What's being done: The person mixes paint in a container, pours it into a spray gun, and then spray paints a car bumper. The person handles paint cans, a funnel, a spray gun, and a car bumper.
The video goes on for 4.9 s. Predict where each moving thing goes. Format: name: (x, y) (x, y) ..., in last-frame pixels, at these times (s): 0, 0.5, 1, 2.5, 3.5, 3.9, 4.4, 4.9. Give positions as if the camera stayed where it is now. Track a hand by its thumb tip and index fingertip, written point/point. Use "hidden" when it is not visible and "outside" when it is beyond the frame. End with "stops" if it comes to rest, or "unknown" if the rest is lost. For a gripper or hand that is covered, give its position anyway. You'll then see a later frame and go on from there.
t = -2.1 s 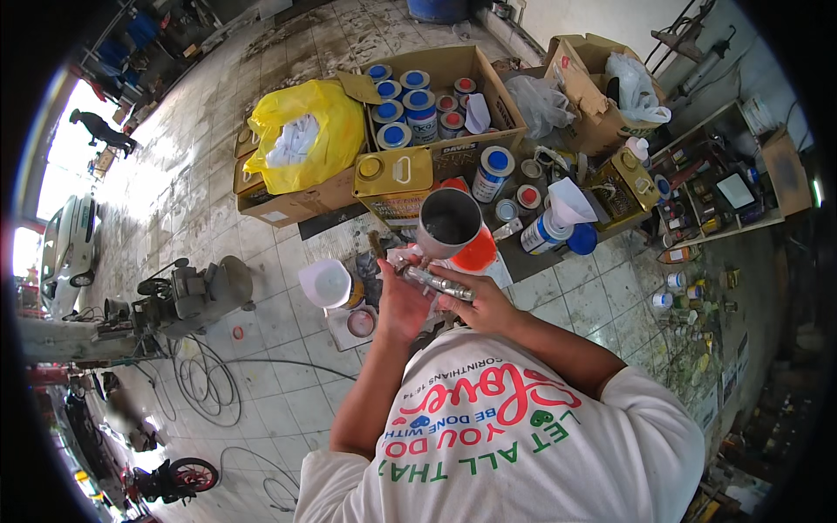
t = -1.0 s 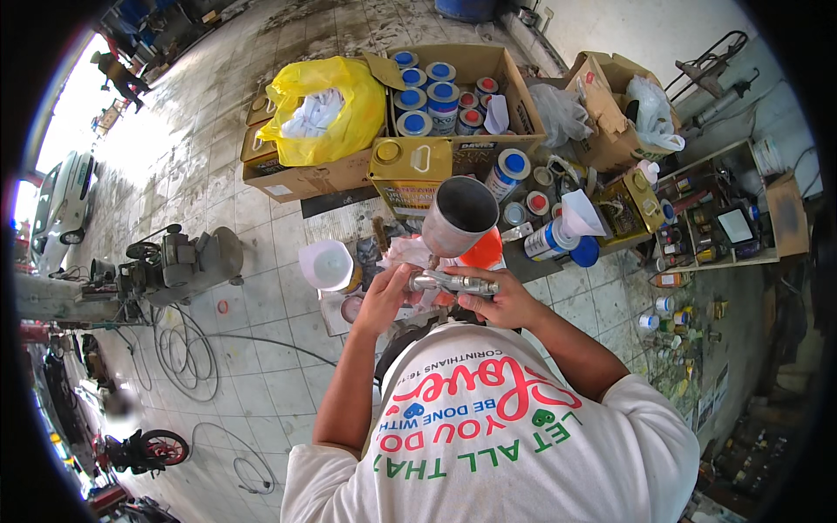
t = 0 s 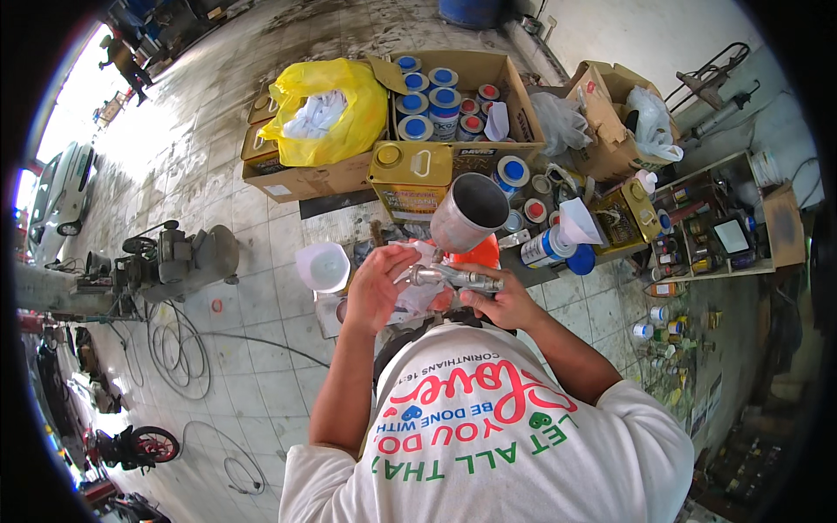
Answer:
metal spray gun with cup: (458, 248) (463, 245) (467, 243) (448, 257) (454, 258) (458, 273) (440, 286) (405, 241)
paint-stained white rag: (416, 272) (413, 274) (418, 284) (397, 263) (408, 274) (411, 272) (403, 228) (380, 225)
left hand: (380, 253)/(407, 255) (414, 280)/(422, 262) (428, 277)/(431, 249) (411, 265)/(419, 287) (447, 299)/(455, 312) (448, 309)/(449, 308) (394, 236)/(390, 222) (397, 330)/(396, 322)
right hand: (462, 298)/(449, 266) (469, 292)/(458, 262) (481, 289)/(471, 258) (466, 305)/(453, 273) (456, 297)/(454, 272) (462, 308)/(462, 281) (441, 322)/(440, 299) (404, 279)/(402, 261)

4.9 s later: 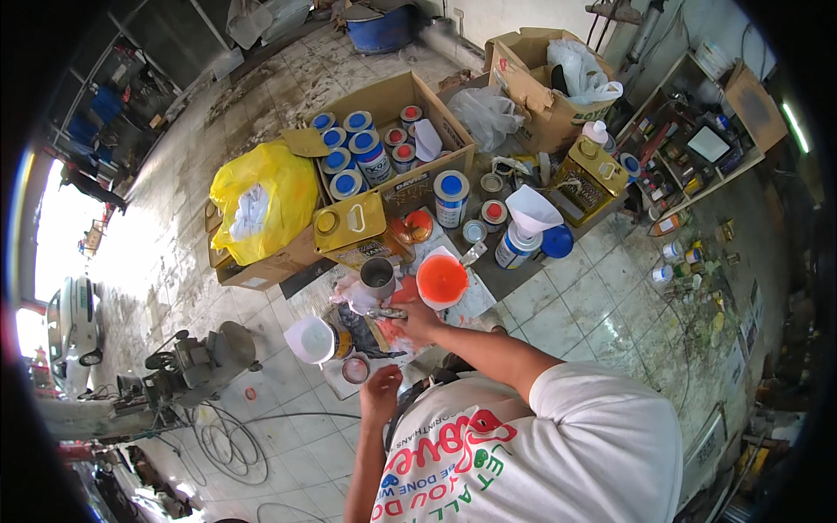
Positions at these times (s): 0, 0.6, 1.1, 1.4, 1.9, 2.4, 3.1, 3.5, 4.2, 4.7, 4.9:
small silver paint can: hidden (501, 175) (501, 175) (501, 175) (502, 170) (522, 158) (558, 181) (451, 356) (422, 353) (413, 322) (406, 312)
dark blue can lid: hidden hidden (502, 171) (502, 171) (502, 166) (524, 153) (572, 165) (453, 352) (425, 351) (415, 323) (407, 312)
orange-stained paper strainer funnel: (442, 278) (442, 278) (442, 278) (442, 278) (442, 278) (442, 278) (442, 278) (442, 278) (442, 278) (444, 290) (432, 296)
flat metal mixing stick: (472, 254) (472, 254) (472, 254) (472, 254) (472, 254) (472, 254) (472, 254) (472, 254) (463, 259) (451, 264) (436, 257)
left hand: (397, 374)/(395, 366) (425, 391)/(422, 388) (459, 435)/(451, 432) (473, 465)/(470, 463) (459, 433)/(453, 431) (461, 427)/(453, 424) (536, 292)/(510, 259) (489, 350)/(438, 337) (451, 359)/(416, 337) (437, 328)/(399, 304) (425, 321)/(392, 296)
right hand: (394, 323)/(387, 306) (556, 184)/(543, 177) (514, 180)/(508, 162) (520, 162)/(518, 145) (504, 177)/(502, 152) (515, 169)/(518, 144) (560, 200)/(555, 148) (502, 303)/(491, 287) (466, 265)/(462, 259) (452, 264)/(450, 264) (438, 251)/(434, 254)

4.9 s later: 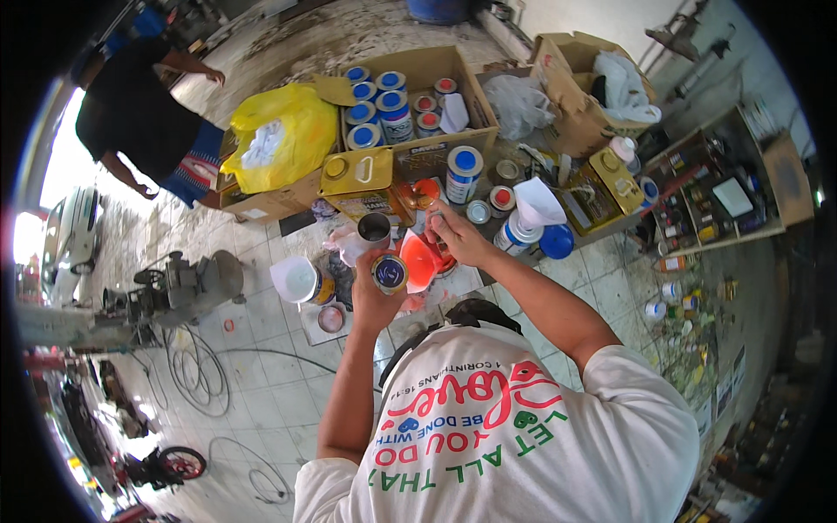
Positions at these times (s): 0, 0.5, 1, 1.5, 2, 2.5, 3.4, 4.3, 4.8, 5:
small silver paint can: (388, 272) (389, 282) (379, 288) (399, 286) (417, 287) (429, 287) (541, 398) (605, 431) (587, 454) (536, 435)
dark blue can lid: (388, 272) (389, 280) (375, 285) (393, 281) (415, 284) (428, 287) hidden (605, 428) (587, 450) (524, 429)
orange-stained paper strainer funnel: (417, 261) (433, 249) stops
flat metal mixing stick: (429, 225) (431, 221) (433, 217) (492, 242) (469, 234) hidden hidden hidden hidden hidden
thin dark prying tool: hidden hidden hidden hidden hidden hidden hidden (627, 425) (670, 422) (617, 426)
left hand: (405, 285)/(377, 253) (408, 304)/(374, 265) (396, 303)/(371, 267) (406, 291)/(394, 262) (426, 299)/(422, 267) (436, 305)/(426, 272) (543, 404)/(543, 391) (602, 438)/(607, 424) (588, 464)/(590, 434) (547, 439)/(526, 412)
right hand: (432, 219)/(428, 222) (421, 224)/(419, 226) (431, 223)/(430, 213) (489, 241)/(498, 238) (459, 247)/(461, 245) (456, 246)/(456, 249) (571, 443)/(570, 444) (614, 423)/(614, 418) (671, 415)/(671, 403) (621, 412)/(612, 408)

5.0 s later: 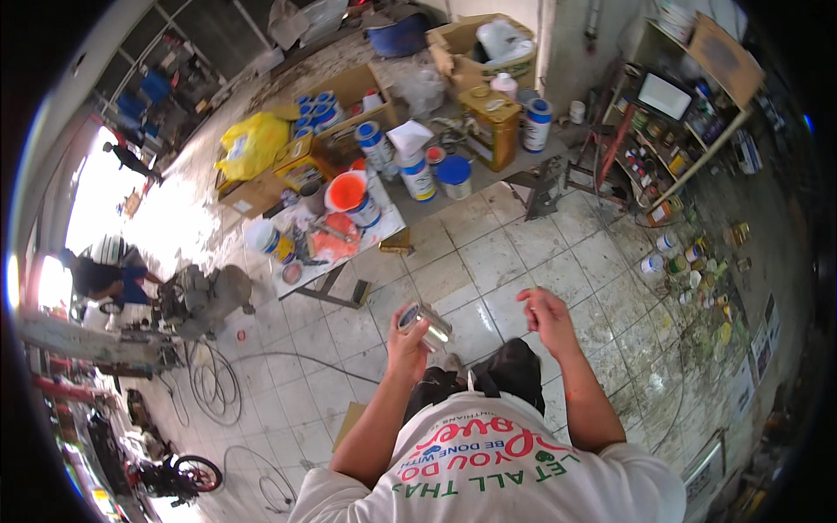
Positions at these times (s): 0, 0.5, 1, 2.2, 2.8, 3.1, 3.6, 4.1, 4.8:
small silver paint can: (425, 326) (297, 240) (296, 189) (284, 190) (305, 220) (300, 217) (301, 204) stops
dark blue can lid: (409, 316) (295, 238) (294, 187) (283, 189) (303, 219) (298, 216) (300, 203) stops
thin dark prying tool: (532, 314) (369, 218) hidden (334, 206) (412, 224) (401, 221) (365, 184) stops
left hand: (434, 327)/(416, 304) (337, 246)/(299, 233) (332, 203)/(303, 189) (318, 206)/(299, 189) (338, 239)/(320, 220) (334, 236)/(314, 220) (325, 215)/(306, 200) (281, 206)/(294, 196) (327, 216)/(313, 202)
right hand: (533, 296)/(522, 296) (354, 234)/(335, 221) (351, 181)/(327, 173) (345, 212)/(319, 186) (411, 229)/(411, 222) (387, 230)/(391, 211) (328, 237)/(320, 204) (316, 235)/(317, 201) (330, 238)/(324, 205)

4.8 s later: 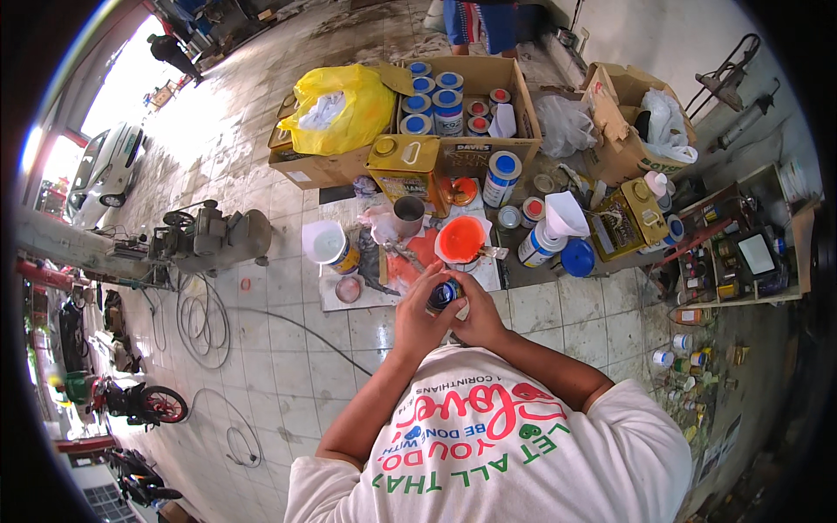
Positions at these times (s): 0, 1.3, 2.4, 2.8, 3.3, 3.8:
small silver paint can: (449, 297) (483, 277) stops
dark blue can lid: (445, 294) (483, 276) stops
left hand: (461, 304)/(446, 274) (477, 321)/(471, 298) (520, 312)/(523, 304) (593, 159)/(582, 150) (568, 135)/(559, 138) (565, 108)/(563, 106)
right hand: (444, 314)/(450, 272) (475, 293)/(486, 266) (575, 245)/(574, 238) (613, 140)/(609, 123) (613, 132)/(613, 121) (569, 108)/(567, 98)

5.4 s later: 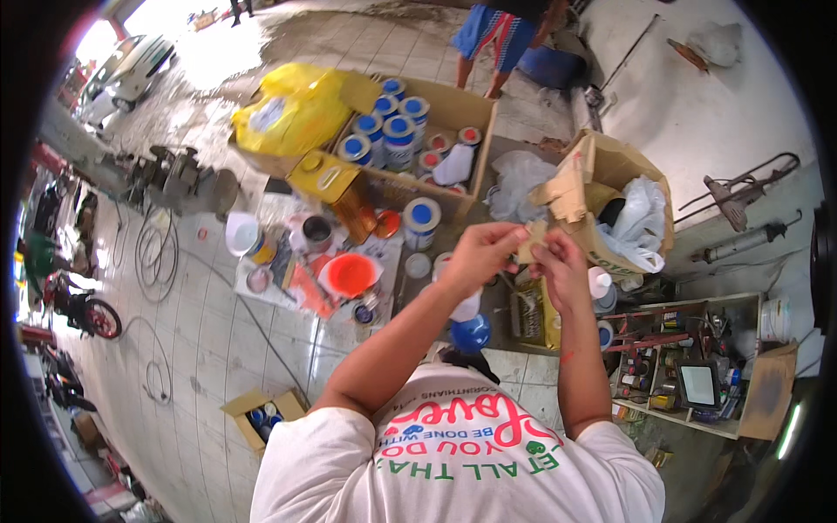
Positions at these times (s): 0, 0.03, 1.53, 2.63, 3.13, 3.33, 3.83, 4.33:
small torn cardboard piece: (530, 243) (530, 255) (389, 377) (386, 333) (381, 322) (381, 318) (380, 317) (372, 312)
left hand: (520, 230)/(529, 236) (518, 244)/(525, 249) (370, 314)/(371, 307) (369, 318)/(372, 307) (356, 323)/(357, 299) stops
right hand: (536, 245)/(538, 240) (533, 258)/(536, 254) (393, 377)/(396, 378) (388, 333)/(389, 333) (382, 323)/(389, 316) (381, 317)/(385, 308) (383, 318)/(385, 307) (377, 313)/(377, 303)

